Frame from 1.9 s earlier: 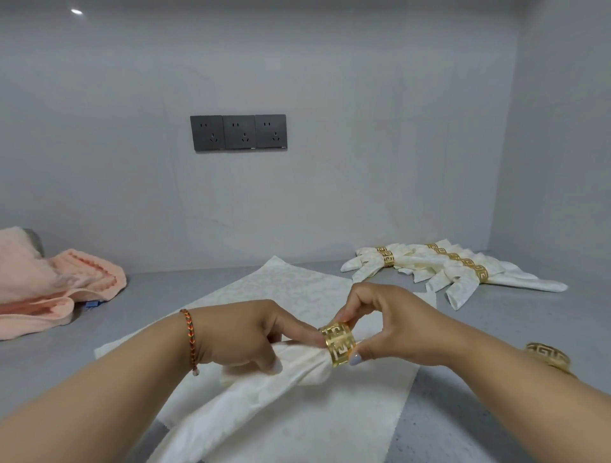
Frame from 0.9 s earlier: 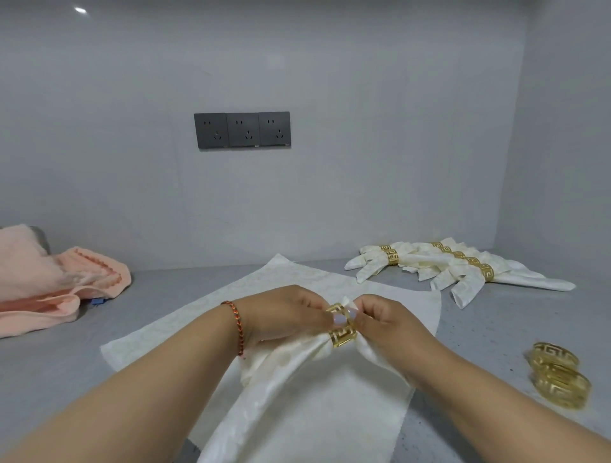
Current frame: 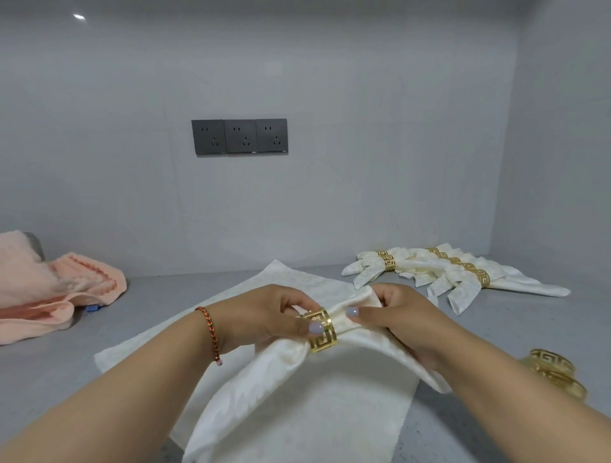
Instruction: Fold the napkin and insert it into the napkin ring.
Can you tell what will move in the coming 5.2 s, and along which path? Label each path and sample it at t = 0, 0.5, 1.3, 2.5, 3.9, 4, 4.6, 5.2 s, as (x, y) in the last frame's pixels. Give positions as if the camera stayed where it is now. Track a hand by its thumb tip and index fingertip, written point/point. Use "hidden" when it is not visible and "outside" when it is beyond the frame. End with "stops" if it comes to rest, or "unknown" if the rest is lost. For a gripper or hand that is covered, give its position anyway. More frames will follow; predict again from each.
white cloth napkin: (320, 334) (331, 307) (393, 280) (393, 269) (387, 273) stops
gold napkin ring: (320, 330) (334, 305) (396, 279) (395, 270) stops
white cloth napkin: (305, 384) (305, 384) (305, 384) (305, 384) (305, 384) (305, 384) (275, 349) (276, 358)
left hand: (327, 335)/(323, 323) (301, 314)/(285, 286) (365, 280)/(368, 271) (368, 259)/(360, 260) (307, 404)/(303, 396) (293, 432)/(287, 446) (305, 433)/(306, 414) (303, 427)/(302, 434)
right hand: (343, 313)/(353, 317) (361, 287)/(363, 296) (421, 268)/(425, 267) (425, 251)/(412, 251) (311, 353)/(312, 333) (311, 367)/(312, 348) (331, 449)/(329, 460) (332, 446)/(328, 448)

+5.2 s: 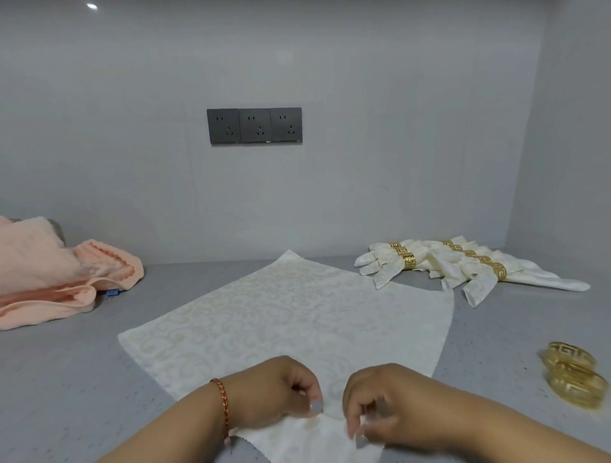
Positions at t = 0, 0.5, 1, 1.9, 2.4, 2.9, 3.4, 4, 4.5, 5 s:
white cloth napkin: (301, 339) (307, 364) (316, 357) (320, 369) (324, 374) (326, 373) (327, 376) (330, 380) stops
left hand: (321, 409)/(321, 415) (294, 397)/(271, 409) (283, 324)/(246, 360) (282, 289)/(275, 291) (280, 286)/(277, 287) (297, 282)/(287, 280) (286, 282)/(291, 281) (300, 283)/(291, 285) (293, 287)/(296, 286) (299, 285)/(293, 291)
right hand: (351, 428)/(346, 429) (347, 351)/(366, 374) (347, 268)/(363, 302) (328, 283)/(336, 286) (326, 279)/(334, 281) (314, 282)/(325, 280) (327, 279)/(319, 277) (313, 288)/(315, 281) (318, 285)/(319, 282) (317, 289)/(325, 289)

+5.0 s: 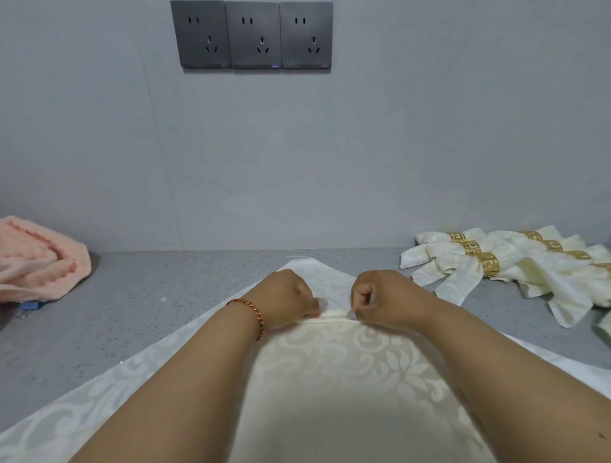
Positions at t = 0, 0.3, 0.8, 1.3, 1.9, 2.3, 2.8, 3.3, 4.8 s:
white cloth napkin: (339, 387) (344, 388) (344, 395) (345, 407) (349, 408) (344, 417) (342, 418) (348, 419) (352, 447)
left hand: (322, 304)/(313, 317) (322, 318)/(314, 306) (312, 321)/(309, 316) (325, 322)/(309, 333) (315, 334)/(304, 325) (289, 328)/(308, 333) (307, 353)/(302, 351) (306, 348)/(304, 346) (299, 394)/(298, 400)
right hand: (351, 311)/(364, 313) (347, 316)/(352, 310) (364, 314)/(363, 317) (364, 322)/(372, 330) (363, 337)/(370, 331) (379, 332)/(366, 337) (371, 350)/(370, 341) (395, 340)/(396, 349) (401, 394)/(414, 396)

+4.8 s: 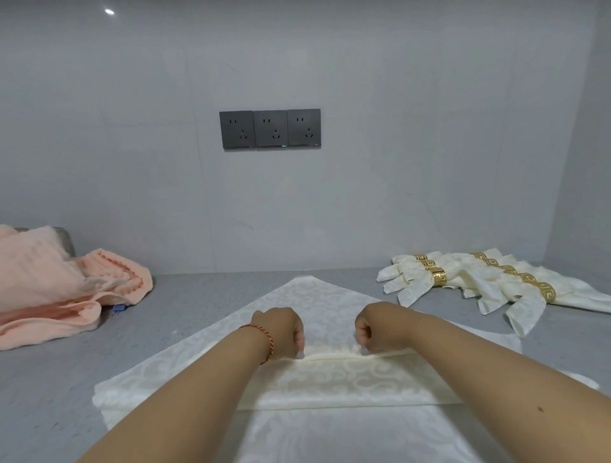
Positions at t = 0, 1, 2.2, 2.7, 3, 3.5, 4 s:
white cloth napkin: (332, 377) (334, 384) (337, 390) (337, 406) (334, 407) (288, 408) (259, 411)
left hand: (301, 349)/(300, 351) (304, 368)/(302, 364) (299, 387)/(297, 376) (299, 395)/(307, 394) (314, 438)/(331, 386) (265, 378)/(288, 395) (245, 408)/(244, 402)
right hand: (363, 348)/(368, 344) (365, 366)/(367, 359) (377, 375)/(374, 373) (395, 402)/(386, 406) (369, 431)/(336, 382) (304, 437)/(281, 384) outside/(256, 397)

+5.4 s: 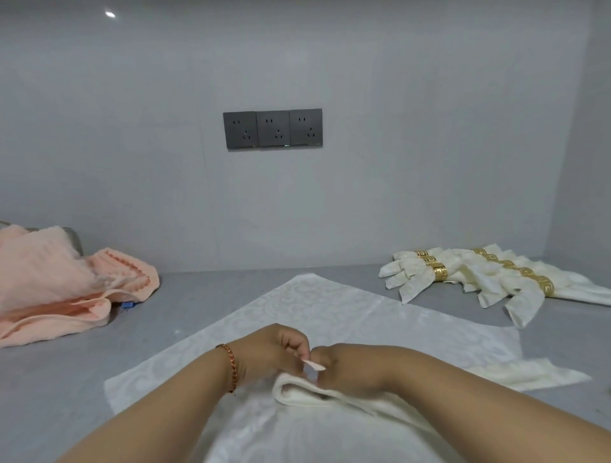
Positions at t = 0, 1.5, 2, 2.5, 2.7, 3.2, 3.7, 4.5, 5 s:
white cloth napkin: (320, 387) (348, 398) (364, 407) (388, 401) (390, 402) (390, 399) (362, 403) stops
left hand: (307, 375)/(305, 369) (340, 384)/(338, 386) (312, 441)/(340, 422) (318, 437)/(340, 425) (317, 438)/(341, 427) outside/(324, 439) (342, 384)/(339, 394) (356, 401)/(347, 382) (349, 396)/(349, 371)
right hand: (296, 367)/(302, 371) (350, 393)/(370, 397) (354, 399)/(371, 399) (402, 387)/(422, 383) (406, 389)/(418, 380) (435, 356)/(413, 384) (386, 385)/(390, 387) (360, 395)/(367, 383) (364, 390)/(373, 386)

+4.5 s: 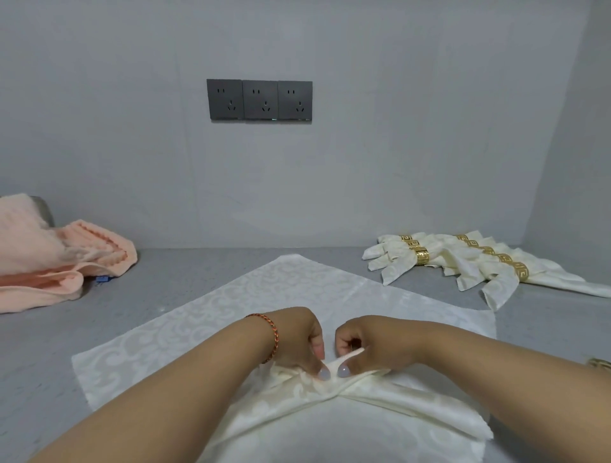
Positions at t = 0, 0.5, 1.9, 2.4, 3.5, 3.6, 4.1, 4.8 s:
white cloth napkin: (334, 382) (335, 379) (421, 347) (353, 321) (317, 335) (321, 338) (326, 364) (327, 358)
gold napkin ring: (600, 364) (600, 364) outside (530, 312) (442, 360) (432, 363) (422, 372) (401, 361)
left hand: (332, 376)/(324, 358) (325, 371)/(326, 347) (411, 350)/(433, 343) (339, 330)/(370, 313) (297, 347)/(330, 324) (303, 350)/(337, 325) (303, 380)/(359, 352) (326, 367)/(365, 342)
right hand: (335, 371)/(343, 360) (339, 365)/(348, 362) (579, 356)/(593, 341) (501, 308)/(495, 292) (424, 373)/(424, 329) (415, 372)/(414, 330) (402, 381)/(401, 334) (384, 365)/(379, 318)

